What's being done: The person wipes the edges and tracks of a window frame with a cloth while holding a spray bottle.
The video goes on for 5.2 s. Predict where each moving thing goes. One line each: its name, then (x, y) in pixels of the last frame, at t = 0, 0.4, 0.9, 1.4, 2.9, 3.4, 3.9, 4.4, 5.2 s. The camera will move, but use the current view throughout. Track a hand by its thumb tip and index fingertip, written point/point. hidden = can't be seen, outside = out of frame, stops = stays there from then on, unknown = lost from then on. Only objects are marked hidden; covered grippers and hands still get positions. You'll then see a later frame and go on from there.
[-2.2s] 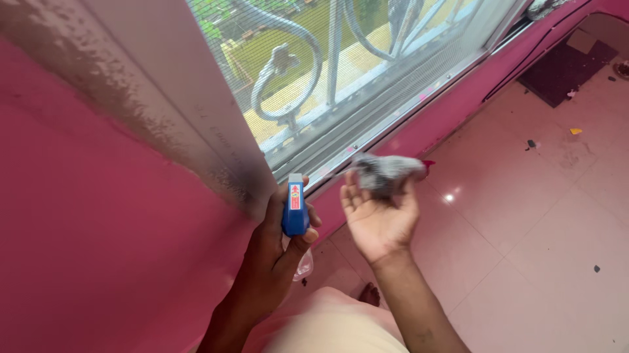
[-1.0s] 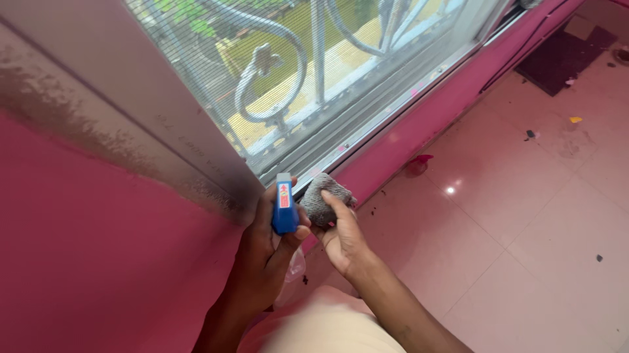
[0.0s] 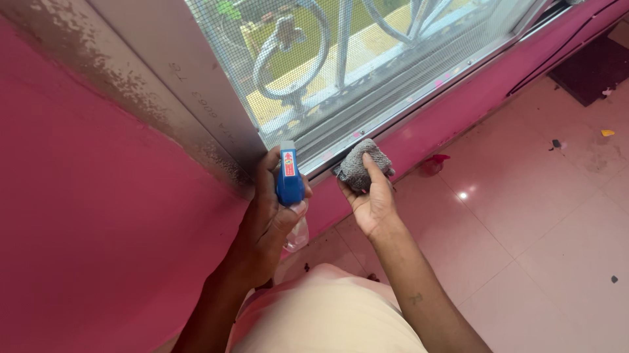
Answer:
clear spray bottle with blue trigger head: (291, 196) (303, 181) (331, 173) (328, 185) (326, 172) (325, 171) (325, 168) (325, 168) (337, 169)
folded grey cloth: (363, 166) (367, 170) (368, 185) (370, 178) (350, 189) (364, 173) (377, 170) (351, 181) (368, 173)
left hand: (303, 200)/(287, 148) (317, 190)/(287, 133) (340, 175)/(320, 125) (340, 192)/(321, 146) (336, 178)/(319, 133) (331, 177)/(325, 131) (330, 175)/(323, 128) (333, 171)/(323, 125) (346, 174)/(333, 130)
right hand: (368, 157)/(363, 155) (370, 163)/(368, 159) (370, 179)/(367, 172) (373, 171)/(366, 169) (336, 191)/(340, 183) (361, 169)/(364, 162) (378, 168)/(373, 164) (349, 179)/(339, 176) (368, 166)/(364, 162)

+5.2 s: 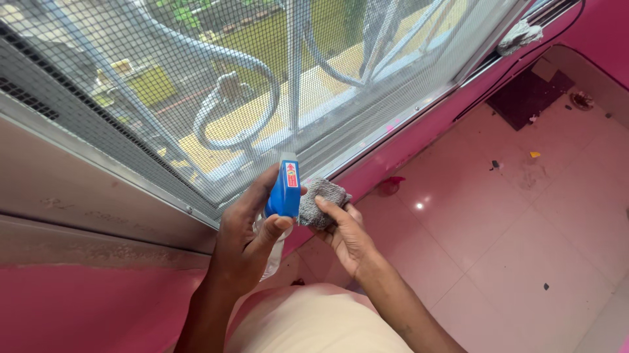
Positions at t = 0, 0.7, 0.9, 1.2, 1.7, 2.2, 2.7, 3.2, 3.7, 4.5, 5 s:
clear spray bottle with blue trigger head: (283, 208) (278, 207) (277, 207) (279, 208) (284, 207) (315, 194) (326, 184) (290, 194) (277, 208) (322, 194) (345, 175)
folded grey cloth: (322, 203) (323, 203) (310, 214) (307, 216) (308, 215) (332, 204) (348, 191) (324, 202) (312, 210) (343, 196) (360, 185)
left hand: (290, 217)/(282, 165) (285, 217)/(278, 164) (287, 216)/(275, 163) (287, 218)/(279, 166) (297, 216)/(280, 164) (329, 201)/(310, 154) (339, 193)/(322, 150) (300, 203)/(285, 152) (283, 211)/(268, 158) (332, 200)/(320, 160) (357, 180)/(341, 145)
right hand: (322, 197)/(320, 190) (330, 197)/(319, 193) (311, 208)/(302, 204) (305, 210)/(298, 206) (308, 205)/(300, 204) (333, 191)/(321, 192) (355, 179)/(341, 181) (327, 194)/(318, 190) (306, 209)/(306, 196) (339, 188)/(334, 183) (360, 176)/(358, 172)

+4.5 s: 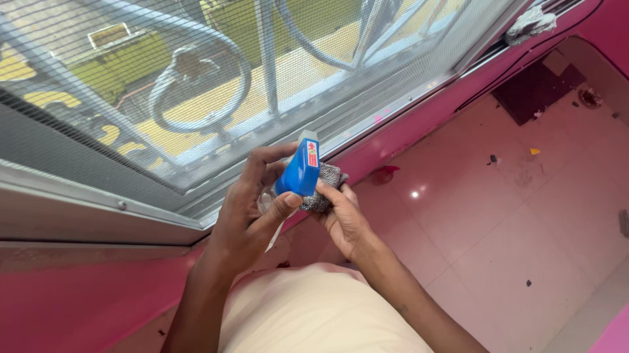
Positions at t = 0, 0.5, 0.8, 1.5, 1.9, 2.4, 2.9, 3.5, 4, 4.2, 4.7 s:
clear spray bottle with blue trigger head: (293, 186) (319, 168) (304, 171) (256, 195) (259, 191) (309, 180) (307, 179) (275, 193) (265, 200) (274, 193) (332, 171)
folded grey cloth: (325, 187) (344, 177) (350, 172) (300, 204) (303, 198) (343, 178) (345, 174) (317, 192) (296, 203) (304, 195) (345, 180)
left hand: (302, 194)/(295, 150) (330, 175)/(320, 135) (314, 176)/(308, 138) (263, 202)/(255, 155) (265, 197)/(260, 151) (319, 185)/(307, 145) (316, 186)/(306, 144) (281, 201)/(278, 157) (268, 206)/(272, 165) (280, 199)/(281, 160) (343, 177)/(331, 142)
right hand: (320, 179)/(318, 173) (344, 168)/(344, 164) (354, 163)/(350, 161) (301, 193)/(294, 188) (303, 189)/(298, 182) (346, 170)/(336, 165) (349, 168)/(343, 164) (318, 185)/(317, 177) (291, 195)/(287, 187) (301, 189)/(295, 181) (348, 170)/(338, 165)

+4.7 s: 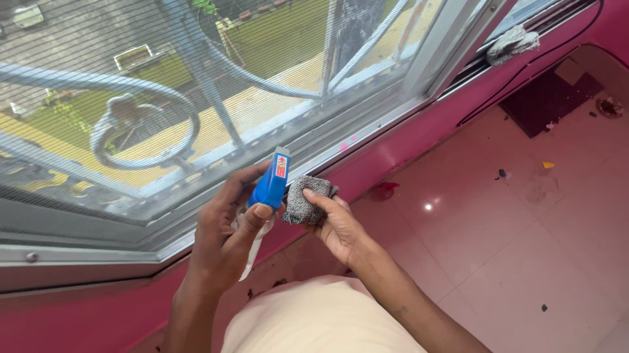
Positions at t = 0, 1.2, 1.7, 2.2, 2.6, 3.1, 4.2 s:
clear spray bottle with blue trigger head: (266, 198) (208, 210) (221, 194) (233, 184) (223, 184) (224, 187) (246, 198)
folded grey cloth: (309, 200) (259, 221) (273, 214) (316, 188) (306, 198) (307, 196) (303, 214)
left hand: (271, 204)/(270, 169) (206, 216)/(221, 177) (223, 199)/(230, 163) (232, 182)/(231, 145) (219, 184)/(222, 144) (221, 181)/(222, 142) (239, 195)/(244, 153)
right hand: (309, 190)/(304, 185) (261, 211)/(251, 206) (271, 204)/(262, 202) (322, 178)/(307, 179) (305, 190)/(302, 187) (309, 186)/(302, 186) (300, 215)/(302, 199)

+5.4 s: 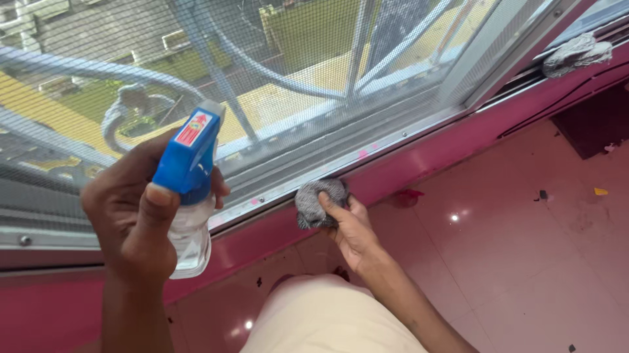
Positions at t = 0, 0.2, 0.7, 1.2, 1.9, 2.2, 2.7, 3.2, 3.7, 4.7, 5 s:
clear spray bottle with blue trigger head: (189, 188) (196, 180) (202, 184) (221, 184) (186, 179) (181, 178) (173, 172) (172, 171) (178, 176) (205, 175) (200, 176)
folded grey cloth: (321, 202) (331, 194) (360, 183) (338, 205) (316, 207) (307, 209) (310, 205) (328, 197) (345, 189) (321, 200) (323, 199)
left hand: (159, 187)/(196, 137) (168, 179)/(207, 138) (175, 172)/(216, 143) (185, 177)/(230, 126) (148, 179)/(195, 112) (136, 188)/(186, 112) (129, 180)/(180, 126) (129, 185)/(182, 126) (133, 187)/(189, 116) (172, 183)/(216, 125) (162, 181)/(209, 126)
right hand: (322, 194)/(322, 189) (333, 187)/(334, 182) (368, 182)/(362, 181) (347, 201)/(338, 200) (321, 203)/(314, 198) (306, 206)/(307, 193) (308, 196)/(309, 191) (331, 188)/(328, 185) (350, 183)/(347, 178) (320, 197)/(316, 190) (322, 191)/(323, 186)

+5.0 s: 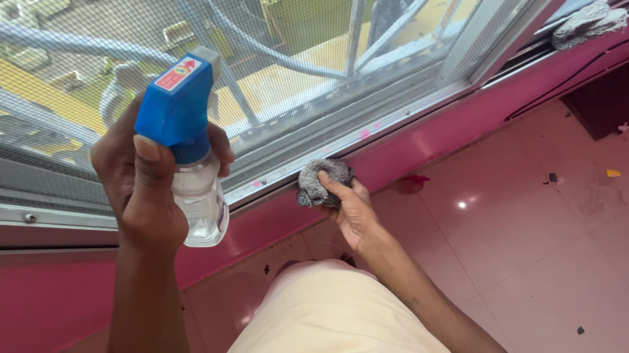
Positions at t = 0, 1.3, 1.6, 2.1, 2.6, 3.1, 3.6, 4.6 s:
clear spray bottle with blue trigger head: (189, 149) (200, 140) (207, 140) (201, 137) (194, 133) (189, 143) (203, 131) (234, 143)
folded grey cloth: (324, 182) (348, 178) (326, 188) (324, 182) (330, 178) (349, 173) (365, 171) (329, 179)
left hand: (145, 149)/(197, 101) (144, 119)/(213, 82) (154, 123)/(214, 77) (146, 128)/(207, 93) (142, 130)/(198, 93) (134, 135)/(197, 91) (151, 113)/(213, 84) (214, 131)/(247, 80)
right hand: (322, 174)/(324, 170) (353, 171)/(343, 170) (329, 182)/(320, 180) (323, 175)/(321, 172) (327, 168)/(330, 167) (351, 164)/(354, 162) (358, 168)/(367, 164) (321, 183)/(327, 171)

